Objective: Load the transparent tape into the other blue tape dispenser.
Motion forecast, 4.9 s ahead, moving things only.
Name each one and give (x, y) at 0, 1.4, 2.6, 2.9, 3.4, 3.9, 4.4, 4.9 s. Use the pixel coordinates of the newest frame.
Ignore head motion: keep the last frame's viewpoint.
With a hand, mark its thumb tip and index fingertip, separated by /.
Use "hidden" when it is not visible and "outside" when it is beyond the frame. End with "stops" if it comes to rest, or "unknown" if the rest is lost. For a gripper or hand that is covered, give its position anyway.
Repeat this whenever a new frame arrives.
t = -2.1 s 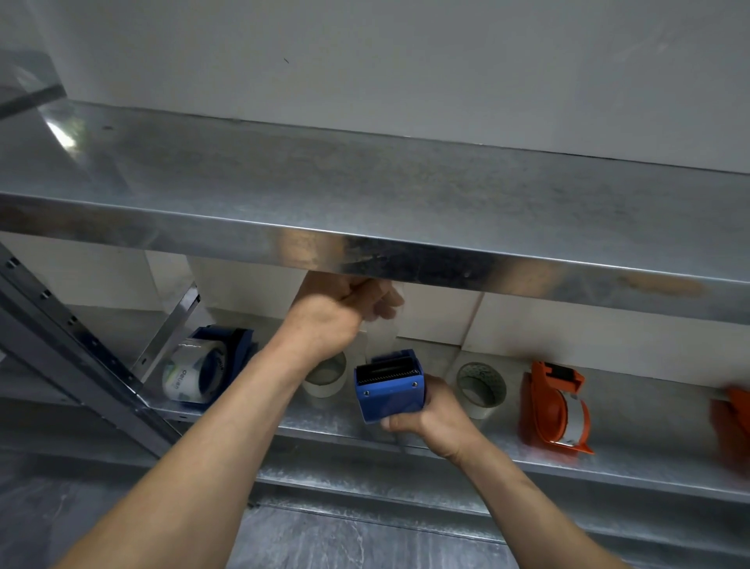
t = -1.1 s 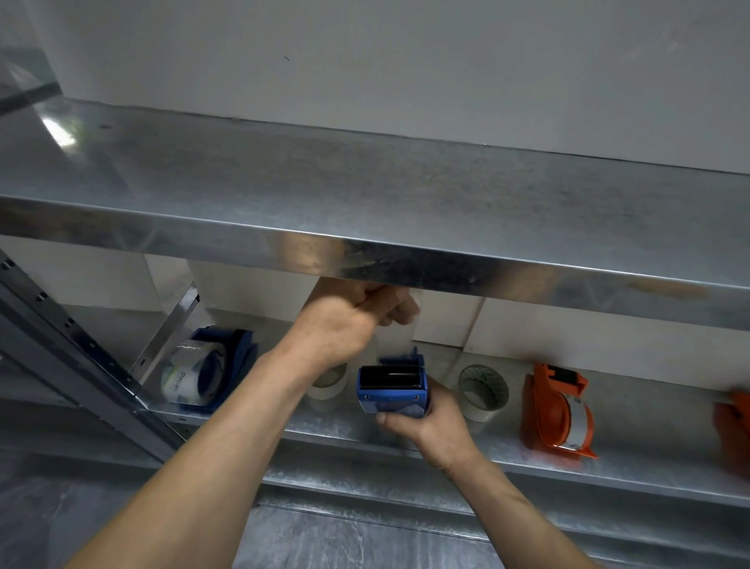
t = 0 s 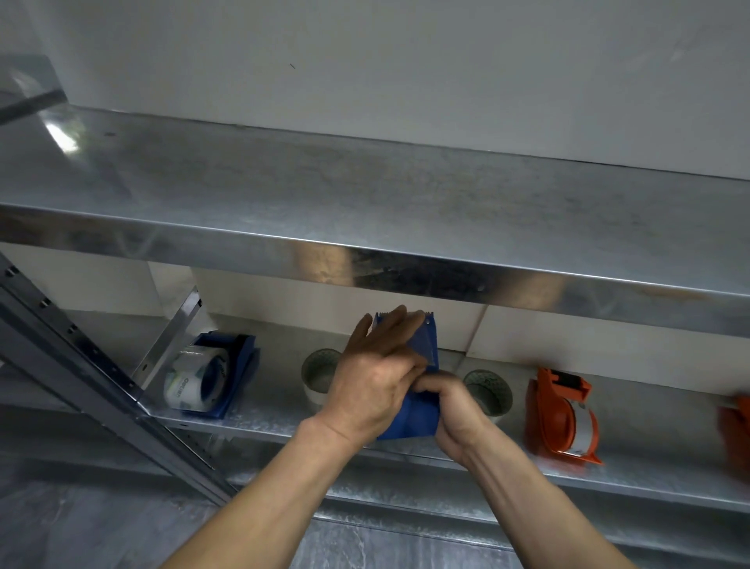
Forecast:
blue tape dispenser with clear tape: (412, 375) (408, 370) (400, 393) (398, 403) (408, 404) stops
left hand: (421, 361)/(416, 374) (378, 351)/(397, 364) (385, 389)/(389, 364) (395, 406)/(386, 375) (417, 415)/(398, 387) (415, 415)/(398, 391) (413, 423)/(399, 393) (415, 418)/(392, 385)
right hand: (406, 387)/(395, 380) (428, 336)/(412, 351) (402, 397)/(404, 381) (405, 410)/(406, 390) (413, 409)/(401, 397) (408, 400)/(405, 408) (405, 404)/(410, 397) (416, 411)/(424, 396)

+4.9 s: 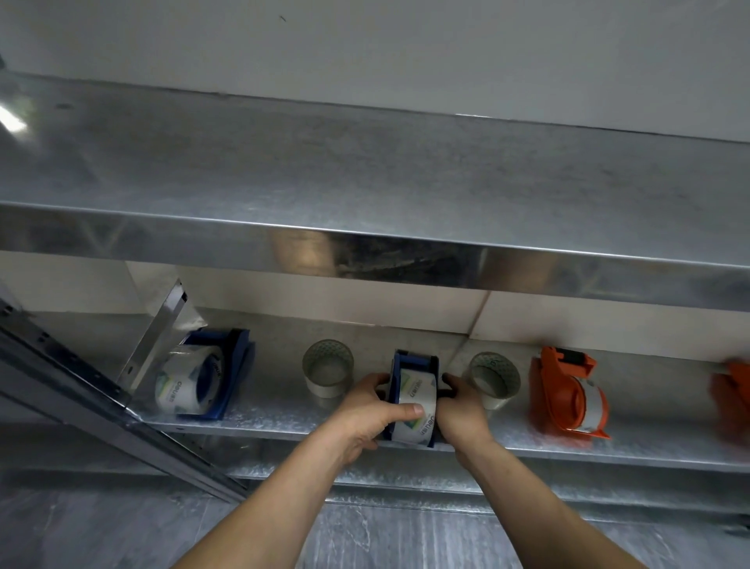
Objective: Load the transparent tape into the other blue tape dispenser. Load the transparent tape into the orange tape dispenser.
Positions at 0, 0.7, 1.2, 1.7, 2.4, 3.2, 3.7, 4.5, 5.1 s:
thin, nearly empty tape roll: (588, 405) (588, 405) (588, 405) (588, 405) (588, 405) (588, 405) (588, 405) (587, 404) (593, 375)
left hand: (428, 408)/(399, 374) (410, 382)/(380, 360) (458, 402)/(432, 383) (607, 450)/(574, 427) (620, 426)/(582, 401) (614, 397)/(579, 384) (607, 409)/(589, 393) (615, 437)/(627, 428) (616, 353)/(606, 370)
right hand: (424, 398)/(431, 382) (457, 386)/(459, 364) (563, 417)/(558, 390) (706, 474)/(692, 438) (704, 455)/(695, 426) (639, 414)/(625, 389) (619, 416)/(607, 386) (602, 421)/(600, 430) (603, 430)/(590, 423)

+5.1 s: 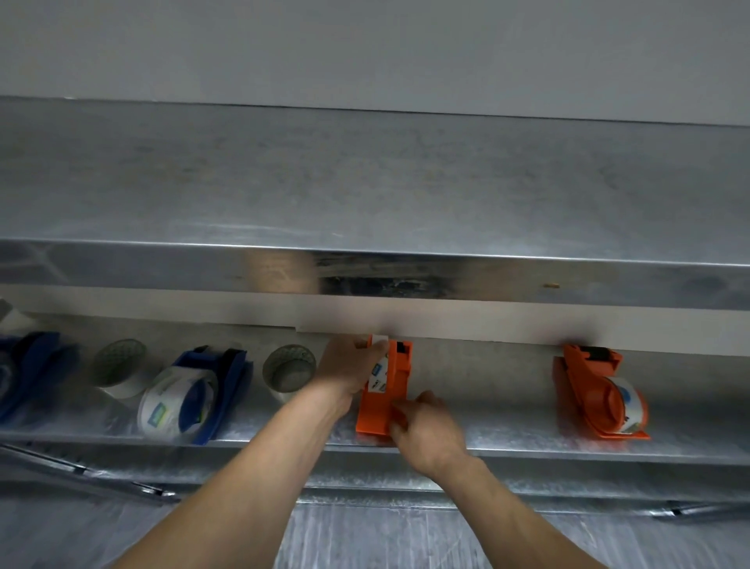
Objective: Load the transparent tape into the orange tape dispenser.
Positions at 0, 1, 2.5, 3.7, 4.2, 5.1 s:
thin, nearly empty tape roll: (379, 364) (486, 379) (490, 392) stops
left hand: (384, 340)/(383, 358) (382, 329)/(386, 356) (360, 367)/(366, 365) outside outside outside
right hand: (390, 420)/(391, 413) (484, 396)/(467, 380) (515, 395)/(485, 384) outside outside outside

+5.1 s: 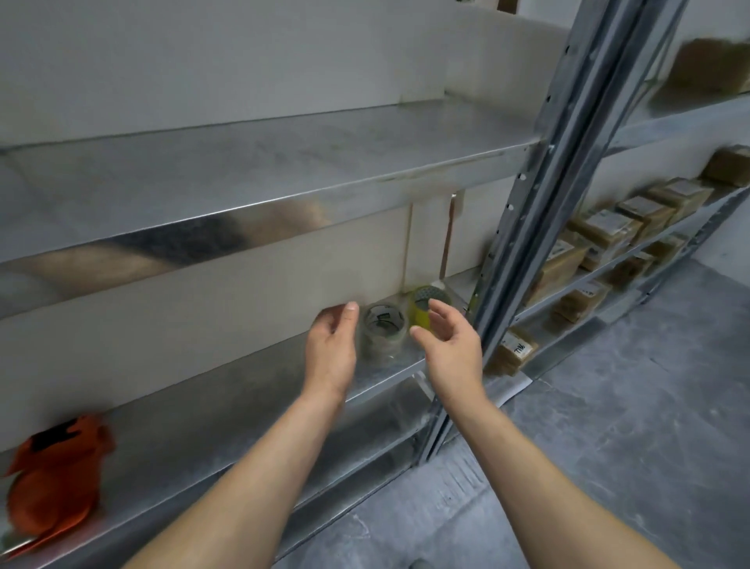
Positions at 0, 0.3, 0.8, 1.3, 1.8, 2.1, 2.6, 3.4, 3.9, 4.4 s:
wide transparent tape roll: (384, 327) (385, 328) (378, 331) (364, 333) (320, 315) (286, 338) (117, 485) outside outside hidden
left hand: (351, 301)/(359, 308) (347, 283)/(354, 294) (333, 289)/(341, 304) (337, 297)/(342, 308) (328, 308)/(340, 310) (283, 338)/(298, 345) outside/(71, 566) unknown
right hand: (410, 328)/(425, 301) (412, 331)/(394, 299) (399, 351)/(375, 328) (369, 314)/(372, 329) (337, 301)/(327, 301) (297, 344)/(294, 353) (93, 532)/(72, 565) outside unknown

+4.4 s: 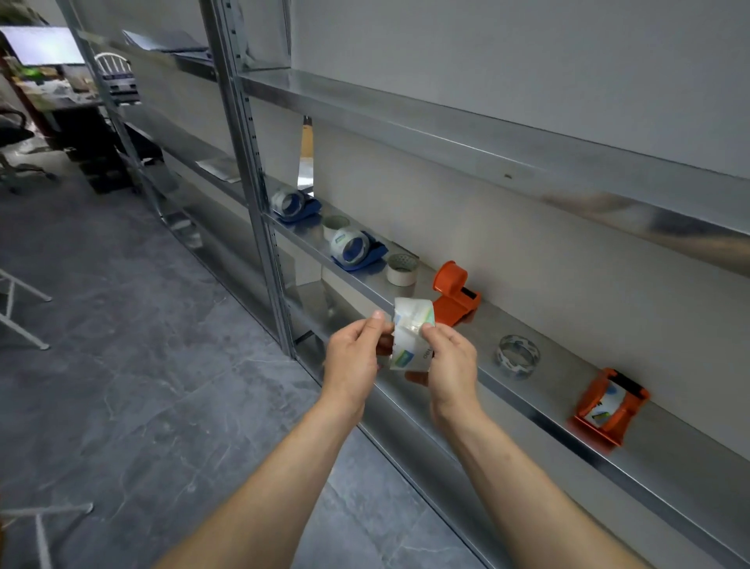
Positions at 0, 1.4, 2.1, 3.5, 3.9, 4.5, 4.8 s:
orange tape dispenser: (455, 296) (455, 296) (448, 307) (451, 320) stops
wide transparent tape roll: (412, 333) (471, 272) (452, 294) (441, 299) stops
left hand: (380, 311)/(400, 329) (438, 235)/(438, 240) (447, 252)/(445, 263) (453, 276)/(444, 296) (450, 293)/(450, 293) (457, 275)/(445, 297) (453, 274)/(446, 295)
right hand: (421, 326)/(408, 332) (478, 270)/(467, 266) (467, 294)/(459, 285) (454, 284)/(439, 301) (456, 287)/(440, 289) (450, 283)/(435, 294) (458, 277)/(456, 298)

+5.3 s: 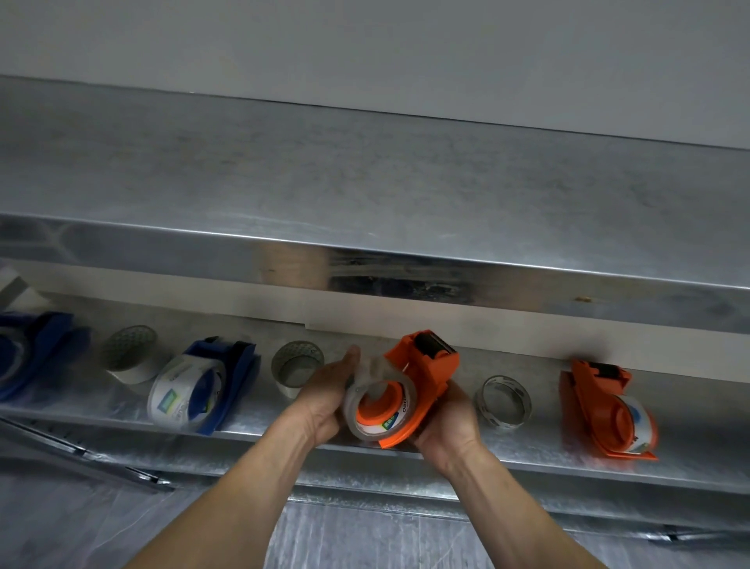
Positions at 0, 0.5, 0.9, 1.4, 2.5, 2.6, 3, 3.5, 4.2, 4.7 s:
orange tape dispenser: (408, 387) (407, 392) (402, 394) (397, 388) (394, 386) (401, 385) (400, 392) (400, 392) (395, 401) (402, 401)
wide transparent tape roll: (379, 402) (374, 397) (376, 380) (399, 360) (395, 358) (399, 354) hidden hidden hidden hidden
left hand: (355, 346)/(376, 369) (369, 331)/(365, 362) (371, 312)/(370, 348) (388, 367)/(393, 356) (393, 361)/(391, 361) (390, 358)/(386, 360) (397, 333)/(387, 339) (391, 331)/(389, 337) (398, 324)/(394, 332) (403, 320)/(404, 325)
right hand: (436, 378)/(404, 371) (418, 400)/(406, 375) (394, 440)/(389, 403) (391, 432)/(396, 388) (383, 429)/(388, 383) (387, 427)/(392, 375) (396, 431)/(395, 386) (389, 429)/(391, 384) (389, 442)/(388, 392) (393, 442)/(393, 395)

